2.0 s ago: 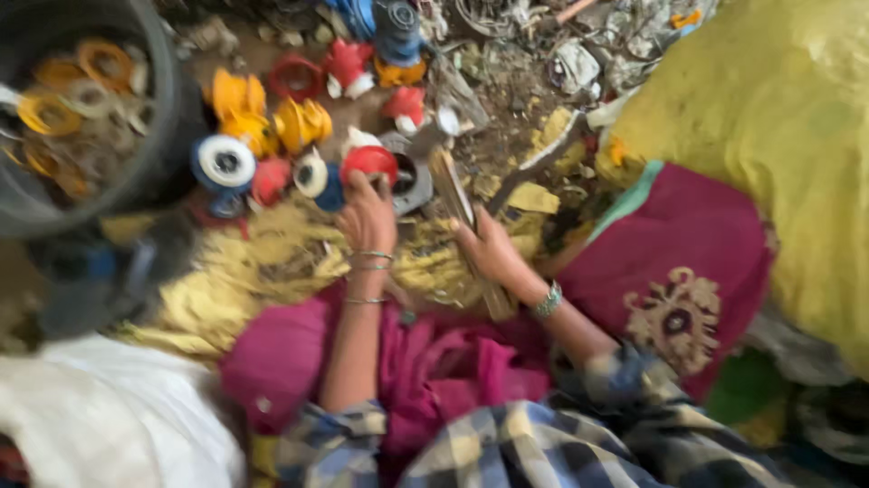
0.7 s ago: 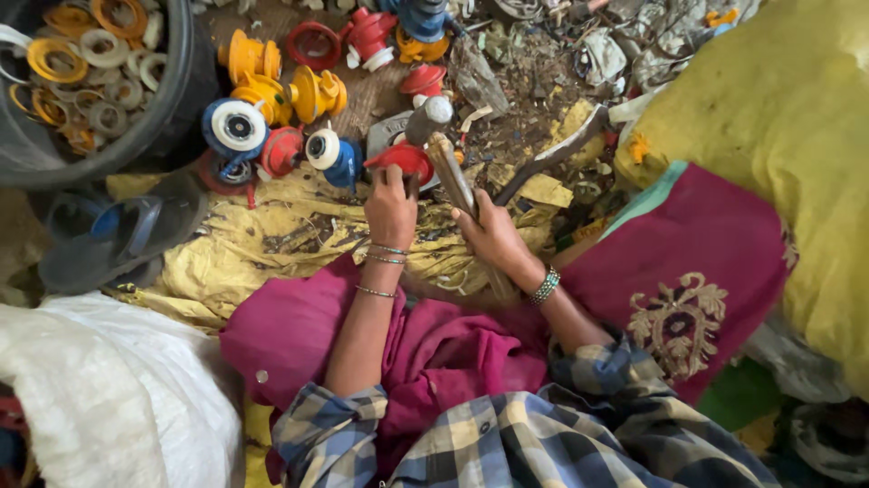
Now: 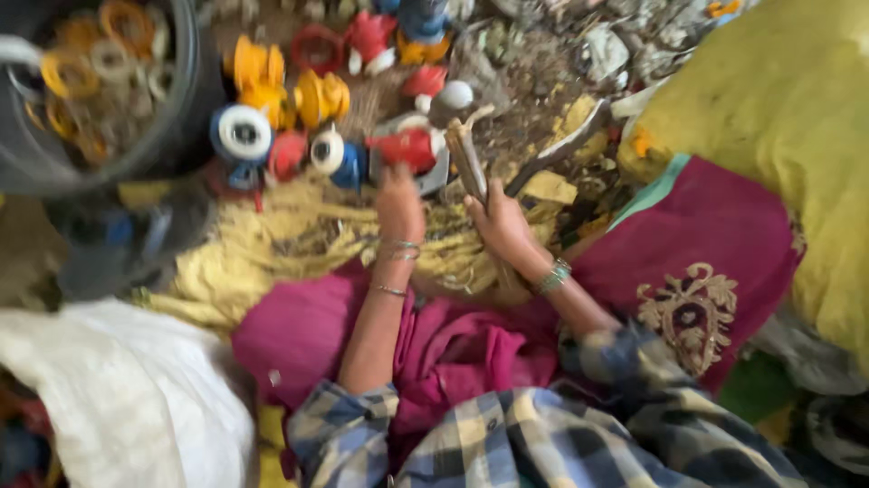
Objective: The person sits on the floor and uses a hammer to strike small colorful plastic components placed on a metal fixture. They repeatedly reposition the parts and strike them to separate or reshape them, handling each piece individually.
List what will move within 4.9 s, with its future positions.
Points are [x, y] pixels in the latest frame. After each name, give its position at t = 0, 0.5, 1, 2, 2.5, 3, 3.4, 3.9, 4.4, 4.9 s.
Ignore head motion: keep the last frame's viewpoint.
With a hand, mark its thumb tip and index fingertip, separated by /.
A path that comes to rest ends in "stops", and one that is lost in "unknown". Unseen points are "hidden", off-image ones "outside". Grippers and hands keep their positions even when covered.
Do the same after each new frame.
wooden-handled hammer: [472, 174] [714, 78] [488, 142] [709, 64] [513, 126] [482, 168] [507, 139] [494, 195] [489, 185] [731, 130]
left hand: [408, 182]/[400, 169] [428, 173]/[403, 164] [422, 168]/[394, 160] [413, 156]/[399, 169] [407, 159]/[390, 169] [415, 166]/[397, 164] [416, 163]/[387, 152] [433, 162]/[400, 147] [418, 171]/[394, 156] [409, 163]/[397, 167]
right hand: [472, 200]/[481, 194] [632, 152]/[634, 118] [489, 185]/[494, 181] [608, 146]/[603, 119] [520, 180]/[517, 178] [488, 207]/[497, 193] [506, 181]/[507, 179] [490, 196]/[486, 214] [481, 200]/[491, 202] [710, 150]/[694, 98]

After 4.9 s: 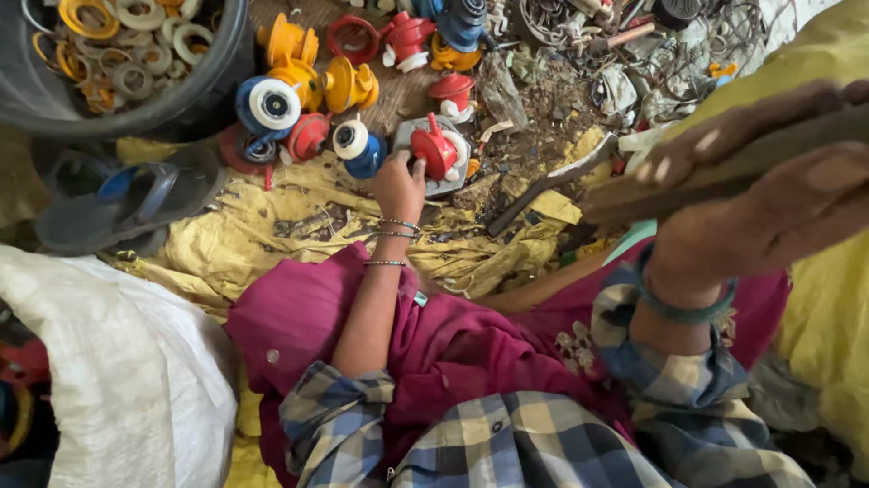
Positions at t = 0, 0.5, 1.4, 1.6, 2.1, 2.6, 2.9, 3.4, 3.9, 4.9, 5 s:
wooden-handled hammer: [774, 160] [502, 188] [504, 207] [502, 211] [505, 208] [512, 207] [510, 198] [481, 194] [759, 104] [504, 185] [500, 184]
red and white plastic part: [434, 150] [419, 87] [413, 94] [412, 93] [434, 161] [427, 170] stops
left hand: [423, 159]/[410, 162] [418, 153]/[407, 140] [416, 101]/[404, 82] [420, 97]/[394, 88] [450, 174]/[412, 148] [430, 176]/[405, 180] [427, 169]/[410, 175] [418, 166]/[404, 171] [425, 170]/[408, 180] [416, 164]/[402, 170] [416, 164]/[403, 170]
right hand: [753, 175]/[740, 127] [503, 214]/[509, 213] [503, 208]/[490, 221] [502, 208]/[488, 218] [507, 201]/[495, 216] [500, 199]/[494, 211] [494, 216]/[497, 214] [478, 229]/[493, 214] [600, 182]/[596, 162] [494, 218]/[508, 207] [492, 220]/[507, 207]

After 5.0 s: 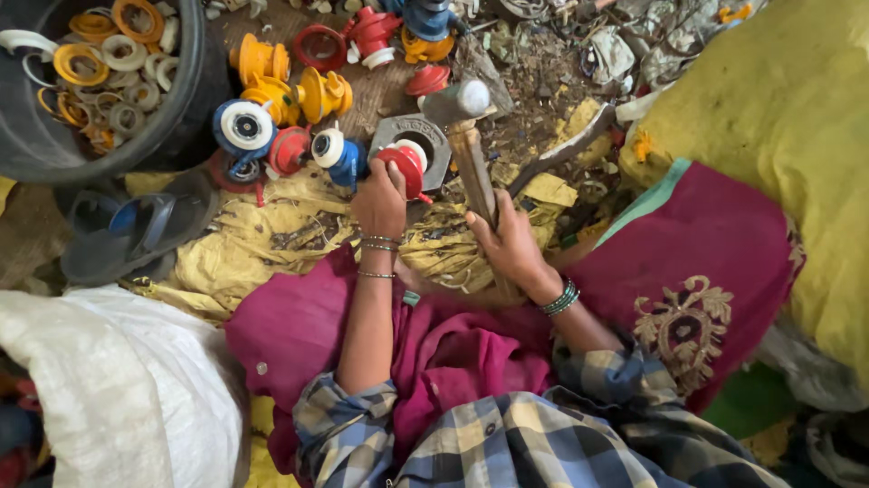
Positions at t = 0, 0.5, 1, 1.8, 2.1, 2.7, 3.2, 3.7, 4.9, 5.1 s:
wooden-handled hammer: [474, 176] [461, 180] [567, 105] [487, 141] [512, 131] [493, 158] [635, 66] [625, 85] [482, 193] [483, 194]
red and white plastic part: [401, 168] [397, 166] [401, 168] [399, 171] [393, 168] [385, 167] [393, 167] [392, 158] [404, 150] [392, 155]
left hand: [392, 164]/[382, 171] [391, 164]/[378, 172] [399, 167]/[387, 181] [394, 170]/[382, 188] [388, 173]/[374, 185] [379, 168]/[367, 180] [385, 168]/[372, 181] [386, 162]/[375, 176] [416, 169]/[386, 131] [397, 161]/[376, 153]
right hand: [469, 215]/[485, 199] [463, 217]/[476, 209] [506, 182]/[508, 166] [481, 188]/[486, 172] [517, 175]/[514, 169] [481, 192]/[488, 193] [546, 137]/[547, 116] [598, 148]/[600, 121] [480, 202]/[474, 218] [479, 198]/[471, 216]

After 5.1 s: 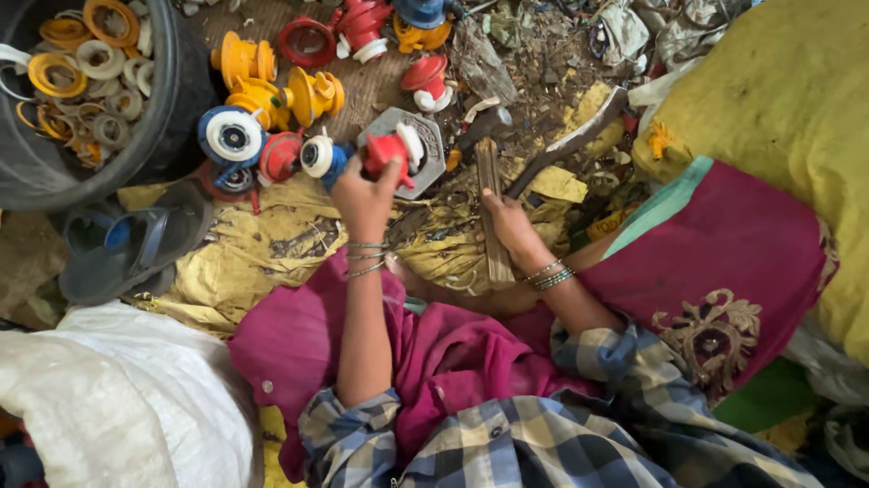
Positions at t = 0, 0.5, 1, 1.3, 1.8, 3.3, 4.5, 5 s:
wooden-handled hammer: [490, 187] [491, 187] [498, 152] [768, 68] [529, 136] [513, 191] [756, 66] [511, 154]
red and white plastic part: [391, 153] [398, 161] [401, 156] [408, 152] [417, 125] [388, 150] [400, 139] [413, 134]
left hand: [397, 160]/[374, 150] [388, 152]/[372, 165] [378, 144]/[377, 157] [384, 142]/[382, 158] [376, 143]/[372, 154] [388, 147]/[354, 142] [385, 131]/[377, 145] [395, 131]/[386, 145]
right hand: [486, 191]/[478, 210] [480, 193]/[478, 209] [495, 196]/[497, 186] [624, 173]/[622, 138] [528, 177]/[531, 177] [512, 184]/[501, 204] [602, 156]/[600, 158] [505, 190]/[510, 180]

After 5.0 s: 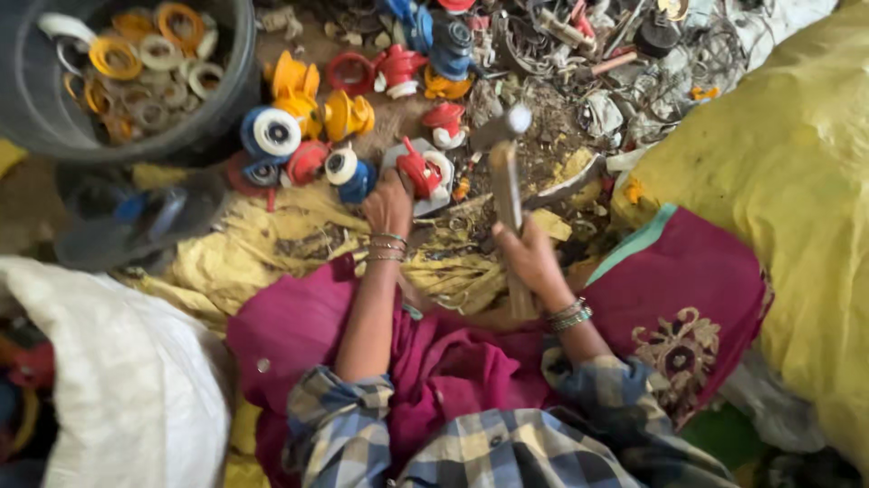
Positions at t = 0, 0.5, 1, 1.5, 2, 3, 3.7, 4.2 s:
wooden-handled hammer: [508, 197] [661, 142] [467, 213] [629, 154] [475, 201] [511, 202] [491, 229] [491, 228]
red and white plastic part: [421, 172] [423, 172] [404, 175] [406, 174] [401, 172] [397, 174] [397, 185] [403, 190]
left hand: [406, 166]/[395, 178] [409, 165]/[401, 181] [392, 160]/[383, 177] [392, 159]/[385, 178] [388, 152]/[382, 178] [388, 161]/[375, 180] [387, 171]/[368, 184] [405, 175]/[379, 185]
right hand: [500, 227]/[504, 220] [593, 209]/[596, 191] [465, 242]/[472, 243] [581, 220]/[575, 204] [472, 226]/[480, 228] [506, 229]/[508, 234] [487, 237]/[485, 251] [477, 238]/[476, 245]

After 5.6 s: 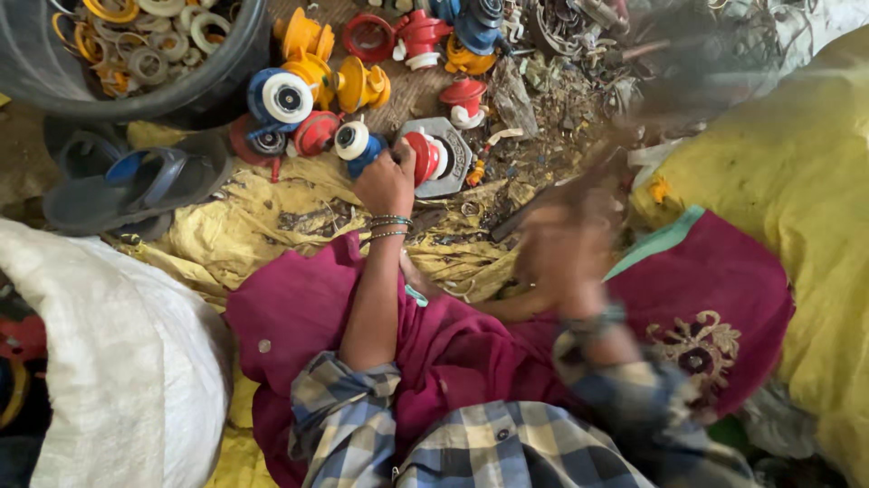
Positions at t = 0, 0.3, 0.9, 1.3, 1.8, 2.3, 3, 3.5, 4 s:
wooden-handled hammer: [604, 169] [554, 149] [481, 198] [583, 134] [517, 203] [502, 223] [501, 212] stops
red and white plastic part: [424, 156] [413, 152] [416, 152] [416, 153] [405, 143] [410, 161] [416, 162] [428, 154] [428, 157]
left hand: [404, 140]/[394, 165] [400, 136]/[387, 164] [404, 130]/[392, 152] [395, 135]/[388, 160] [375, 135]/[379, 151] [392, 146]/[383, 165] [408, 145]/[395, 166] [410, 141]/[403, 159] [408, 144]/[402, 163]
right hand: [530, 219]/[551, 196] [531, 213]/[540, 193] [479, 211]/[490, 208] [558, 184]/[554, 171] [519, 199]/[503, 216] [499, 195]/[517, 173] [497, 131]/[498, 121] [447, 78]/[446, 77] unknown

